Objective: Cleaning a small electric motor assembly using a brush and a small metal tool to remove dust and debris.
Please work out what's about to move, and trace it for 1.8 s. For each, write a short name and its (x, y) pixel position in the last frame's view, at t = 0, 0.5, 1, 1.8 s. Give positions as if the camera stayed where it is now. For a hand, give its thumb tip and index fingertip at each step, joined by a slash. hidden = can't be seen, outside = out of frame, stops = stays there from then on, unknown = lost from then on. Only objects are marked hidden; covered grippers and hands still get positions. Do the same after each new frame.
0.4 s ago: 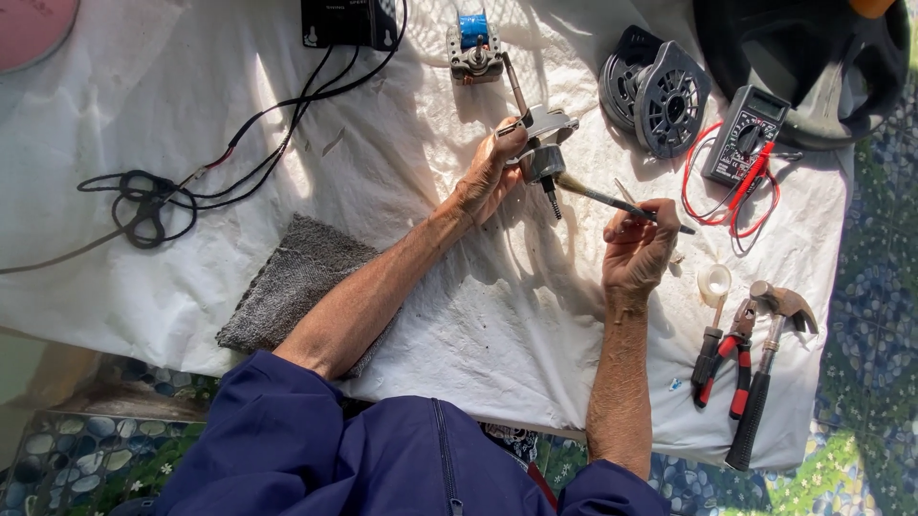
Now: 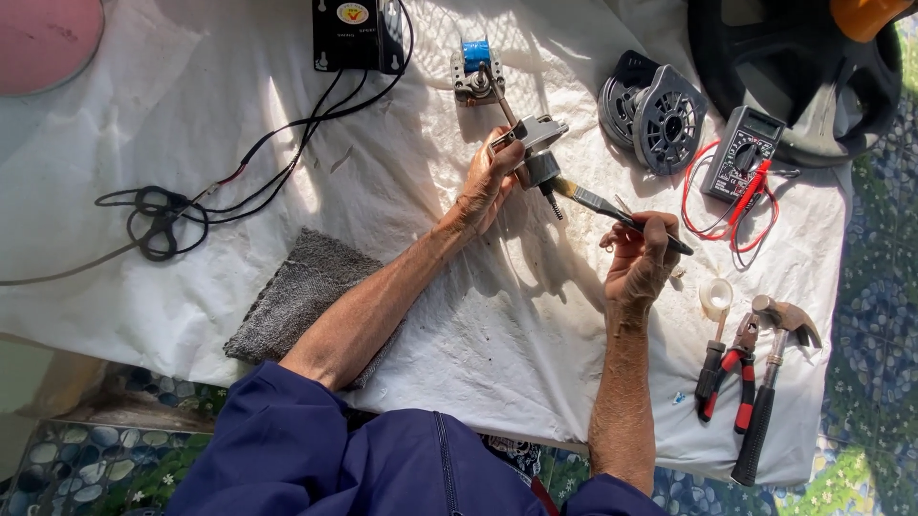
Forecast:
metal motor rotor assembly with shaft: (534, 148) (543, 159) (559, 182) (582, 190)
small paintbrush with dark handle: (614, 212) (583, 192) (581, 182) hidden
left hand: (525, 143)/(527, 132) (533, 150)/(543, 137) (545, 201)/(570, 157) (550, 224)/(568, 147)
right hand: (660, 220)/(642, 218) (576, 209)/(567, 197) (569, 226)/(565, 202) (557, 215)/(597, 193)

